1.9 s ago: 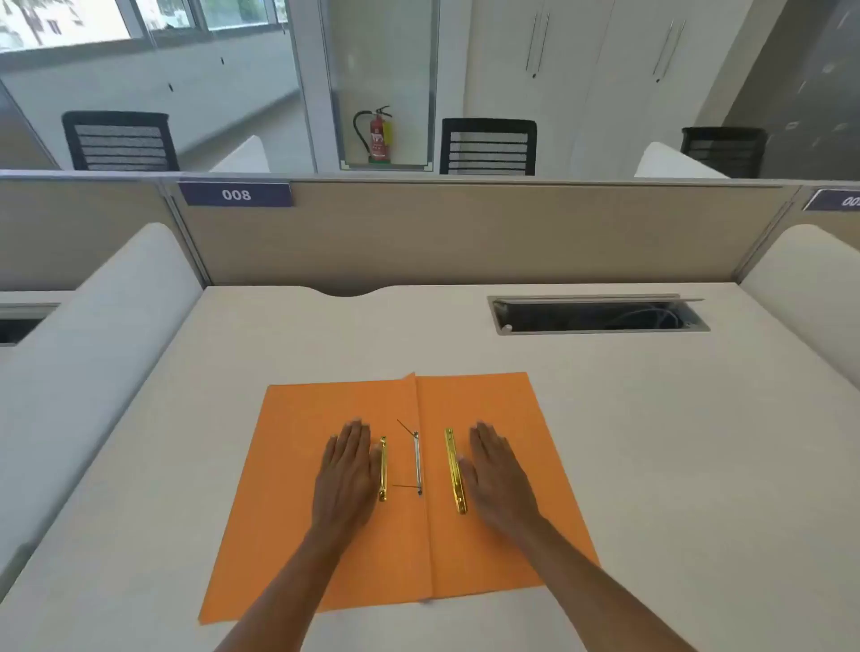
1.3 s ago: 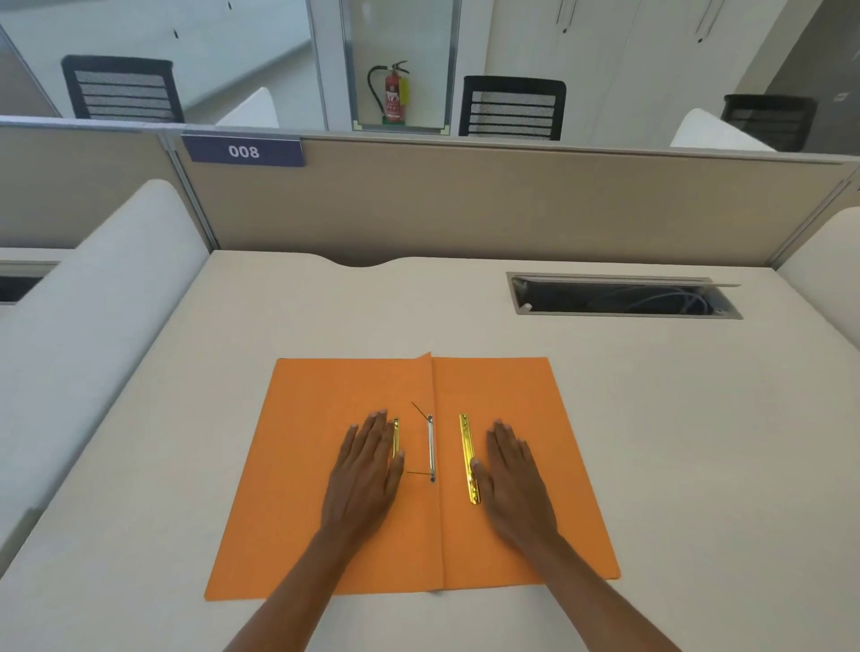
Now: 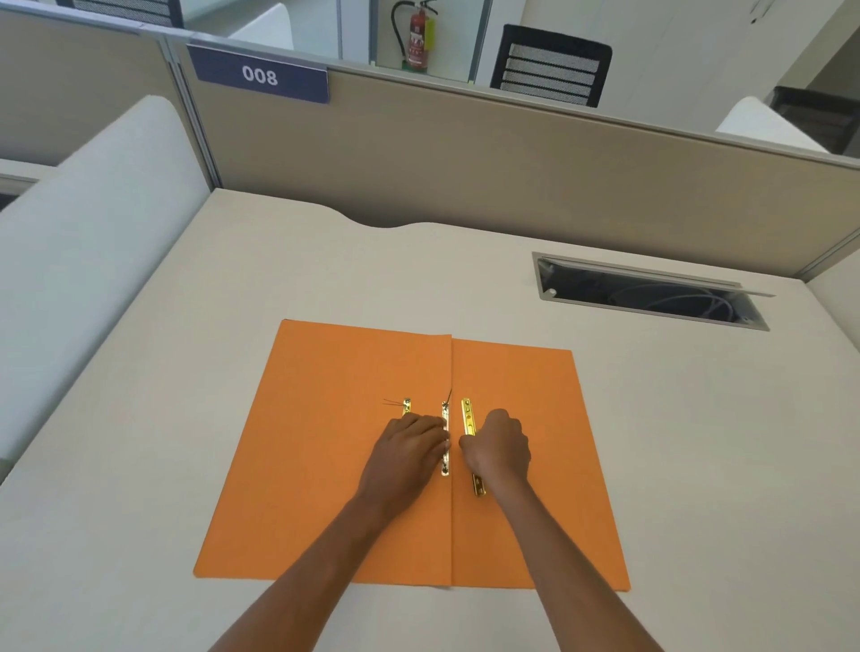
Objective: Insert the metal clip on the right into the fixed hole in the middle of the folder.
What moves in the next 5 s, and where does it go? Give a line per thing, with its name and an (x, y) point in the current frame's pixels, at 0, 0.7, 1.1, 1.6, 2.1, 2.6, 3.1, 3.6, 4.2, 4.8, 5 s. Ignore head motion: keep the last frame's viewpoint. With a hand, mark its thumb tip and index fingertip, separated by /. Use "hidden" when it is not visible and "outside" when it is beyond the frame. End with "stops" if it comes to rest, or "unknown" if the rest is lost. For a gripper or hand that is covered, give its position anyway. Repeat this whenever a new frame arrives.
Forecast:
gold metal clip bar: (473, 446) (475, 446) (472, 445) (475, 429) (465, 430) (467, 425) (465, 426) (465, 432) (454, 438) stops
left hand: (443, 439)/(447, 435) (444, 439)/(444, 441) (443, 440)/(443, 442) (448, 434)/(444, 433) (441, 398)/(446, 392) (439, 406)/(450, 401) (441, 409)/(449, 405) (440, 411)/(452, 404) (423, 435)/(438, 411) (438, 471)/(446, 463) (441, 464)/(444, 470)
right hand: (470, 439)/(484, 433) (485, 448)/(493, 448) (487, 471)/(494, 466) (471, 461)/(473, 437) (466, 447)/(463, 448) (470, 438)/(463, 446) (468, 438)/(461, 444) (468, 441)/(463, 451) (457, 447)/(453, 457) (450, 446)/(451, 455) (449, 445)/(450, 452)

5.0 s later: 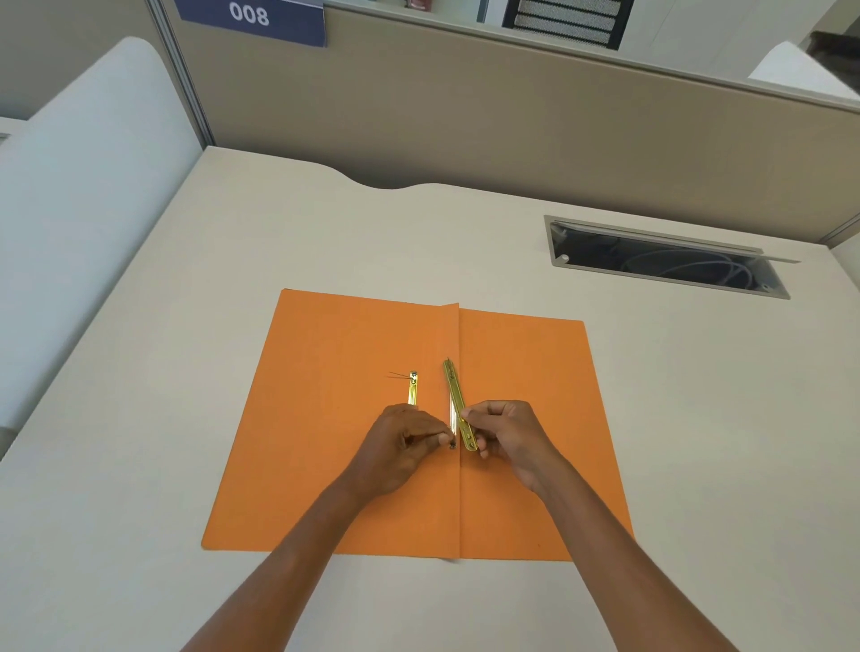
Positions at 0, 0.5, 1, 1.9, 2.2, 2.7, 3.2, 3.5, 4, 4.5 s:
left hand: (450, 434)/(454, 440) (455, 429)/(454, 441) (453, 429)/(452, 443) (456, 445)/(461, 426) (425, 436)/(436, 412) (449, 453)/(452, 420) (452, 453)/(457, 407) (451, 451)/(458, 417) (446, 454)/(455, 415) (444, 450)/(456, 417)
right hand: (459, 415)/(459, 422) (462, 410)/(460, 414) (460, 410)/(458, 414) (455, 416)/(457, 426) (450, 421)/(455, 433) (452, 423)/(469, 432) (449, 425)/(466, 438) (449, 428)/(464, 439) (468, 454)/(457, 463) (451, 459)/(449, 465)

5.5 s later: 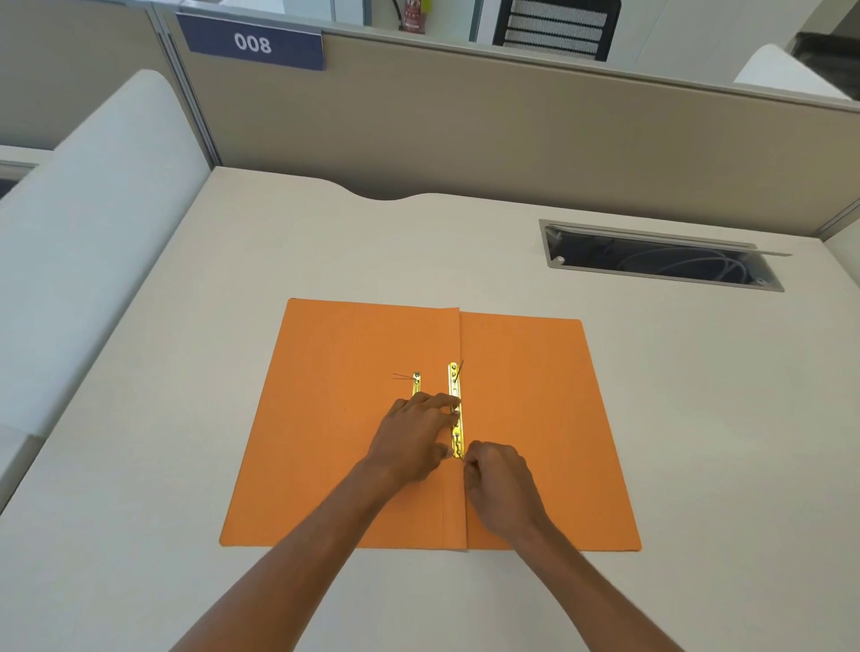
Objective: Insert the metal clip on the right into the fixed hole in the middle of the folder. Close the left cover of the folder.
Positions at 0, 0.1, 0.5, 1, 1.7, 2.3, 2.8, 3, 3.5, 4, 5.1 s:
left hand: (452, 447)/(459, 416) (453, 448)/(459, 417) (451, 448)/(454, 425) (449, 446)/(453, 422) (447, 445)/(454, 419) (446, 446)/(454, 420) (449, 445)/(454, 418) (448, 445)/(455, 418) (447, 446)/(455, 419) (449, 447)/(459, 418) (302, 505)/(231, 489)
right hand: (475, 461)/(468, 474) (468, 460)/(465, 472) (461, 374)/(466, 367) (462, 371)/(462, 373) (460, 365)/(461, 368) (459, 362)/(455, 367) (455, 368)/(455, 367) (459, 363)/(459, 365) (463, 351)/(468, 347) (507, 417)/(519, 382) (502, 434)/(525, 392)

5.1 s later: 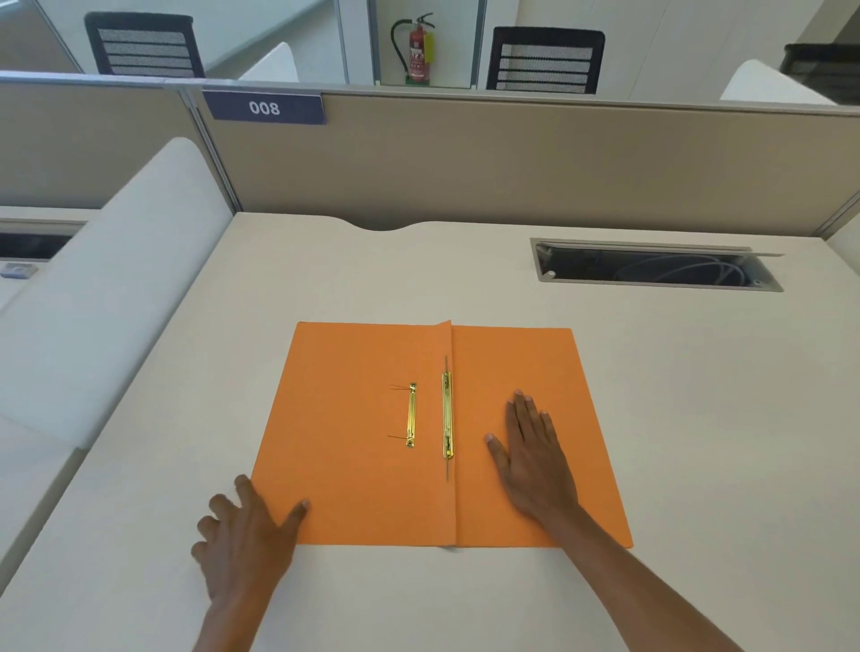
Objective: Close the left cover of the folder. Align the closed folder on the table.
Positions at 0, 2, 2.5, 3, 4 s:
orange paper folder: (437, 429) (531, 426) (531, 431) (531, 432) (511, 392)
left hand: (305, 505)/(242, 492) (453, 462)/(431, 433) (451, 438)/(445, 426) (452, 439)/(440, 428) (428, 411)/(431, 391)

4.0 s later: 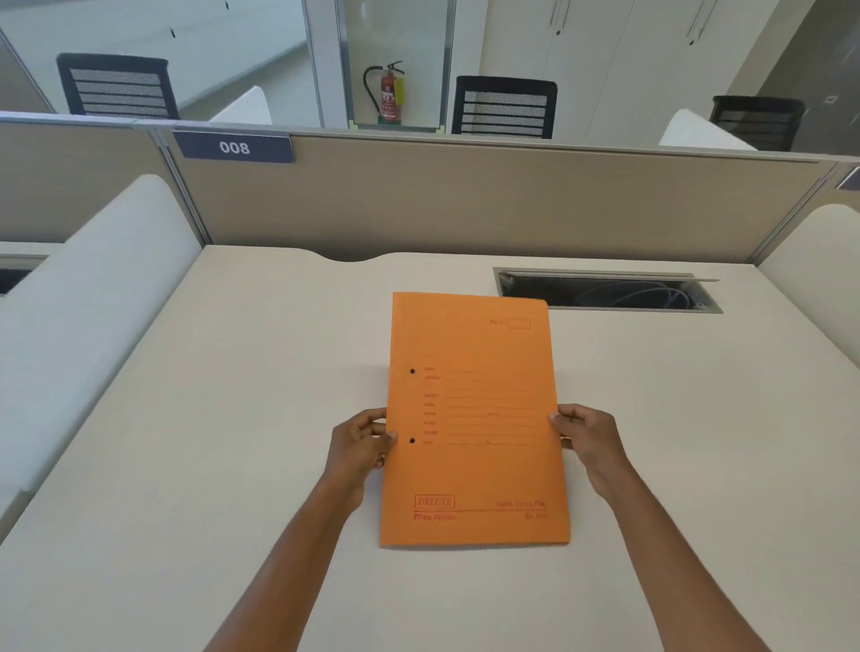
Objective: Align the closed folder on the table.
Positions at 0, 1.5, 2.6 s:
orange paper folder: (474, 415) (414, 362) (404, 355)
left hand: (393, 437)/(396, 416) (340, 371)/(345, 366) (346, 343)/(326, 326)
right hand: (552, 415)/(544, 412) (485, 352)/(478, 354) (467, 321)/(476, 325)

